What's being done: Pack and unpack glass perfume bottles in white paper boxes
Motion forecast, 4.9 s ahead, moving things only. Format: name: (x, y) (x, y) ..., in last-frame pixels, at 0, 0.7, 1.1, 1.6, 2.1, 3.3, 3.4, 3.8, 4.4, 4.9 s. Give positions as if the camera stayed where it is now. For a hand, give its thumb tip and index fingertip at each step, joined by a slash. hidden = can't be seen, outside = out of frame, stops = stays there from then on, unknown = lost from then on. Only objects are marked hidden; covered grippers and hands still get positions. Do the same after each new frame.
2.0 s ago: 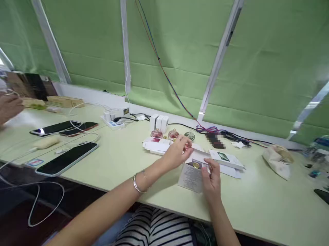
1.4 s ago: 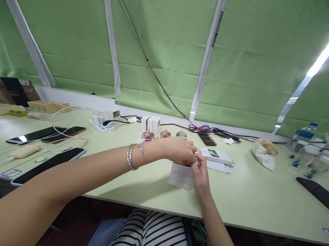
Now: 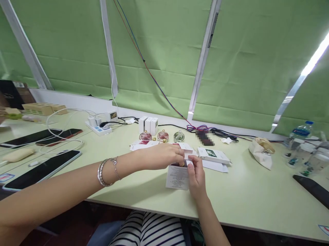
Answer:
glass perfume bottle with gold cap: (181, 158) (180, 166) hidden hidden hidden hidden hidden hidden hidden hidden
left hand: (174, 159)/(181, 167) (173, 157)/(182, 161) (177, 170)/(181, 160) (175, 170)/(178, 167) (180, 162)/(185, 162) (182, 166)/(183, 168) (183, 168)/(184, 169) (172, 169)/(180, 161) (172, 164)/(178, 160) (174, 175)/(172, 164)
right hand: (190, 164)/(189, 158) (192, 164)/(196, 153) (192, 165)/(188, 161) (192, 166)/(187, 166) (194, 163)/(191, 164) (191, 165)/(188, 167) (191, 165)/(188, 168) (188, 171)/(187, 169) (179, 166)/(176, 163) (181, 166)/(175, 165)

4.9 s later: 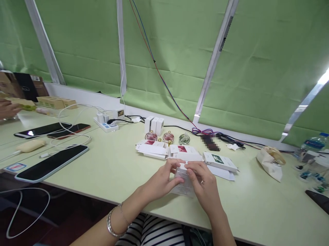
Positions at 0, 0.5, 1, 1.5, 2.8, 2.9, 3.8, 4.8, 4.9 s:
left hand: (181, 178)/(179, 168) (183, 177)/(183, 171) (180, 180)/(181, 171) (180, 181)/(178, 171) (180, 181)/(176, 169) (179, 181)/(178, 170) (181, 179)/(183, 171) (184, 176)/(188, 172) (184, 177)/(189, 173)
right hand: (189, 170)/(183, 169) (190, 171)/(183, 170) (190, 171)/(184, 171) (192, 169)/(186, 169) (193, 172)/(186, 174) (193, 172)/(186, 174) (206, 173)/(201, 174) (206, 174)/(200, 174) (207, 175)/(200, 175)

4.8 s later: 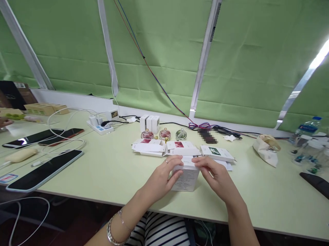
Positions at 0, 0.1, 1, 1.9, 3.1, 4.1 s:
left hand: (180, 171)/(183, 167) (179, 172)/(184, 168) (169, 167)/(172, 167) (175, 169)/(172, 168) (184, 172)/(187, 168) (174, 170)/(177, 164)
right hand: (201, 167)/(195, 167) (203, 168)/(196, 169) (201, 163)/(193, 161) (201, 165)/(193, 164) (197, 166)/(192, 167) (198, 167)/(193, 170)

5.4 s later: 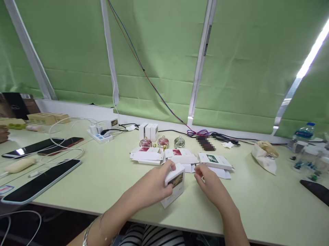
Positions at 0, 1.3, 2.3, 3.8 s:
white perfume box with yellow-brown picture: (174, 186) (159, 130) (157, 133) (157, 133)
white perfume box with magenta picture: (148, 154) (148, 154) (134, 154) (142, 191)
left hand: (170, 185)/(174, 173) (163, 130)/(161, 128) (144, 159)/(145, 147) (142, 164)/(151, 159)
right hand: (197, 173)/(195, 174) (188, 177)/(186, 182) (186, 179)/(185, 185) (169, 222)/(167, 178)

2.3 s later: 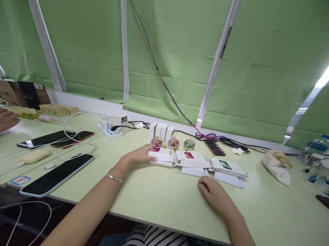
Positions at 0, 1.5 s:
white perfume box with magenta picture: (160, 154) (172, 195)
left hand: (157, 158)/(157, 146) (155, 163)/(163, 159)
right hand: (202, 184)/(200, 189) (191, 229)/(182, 181)

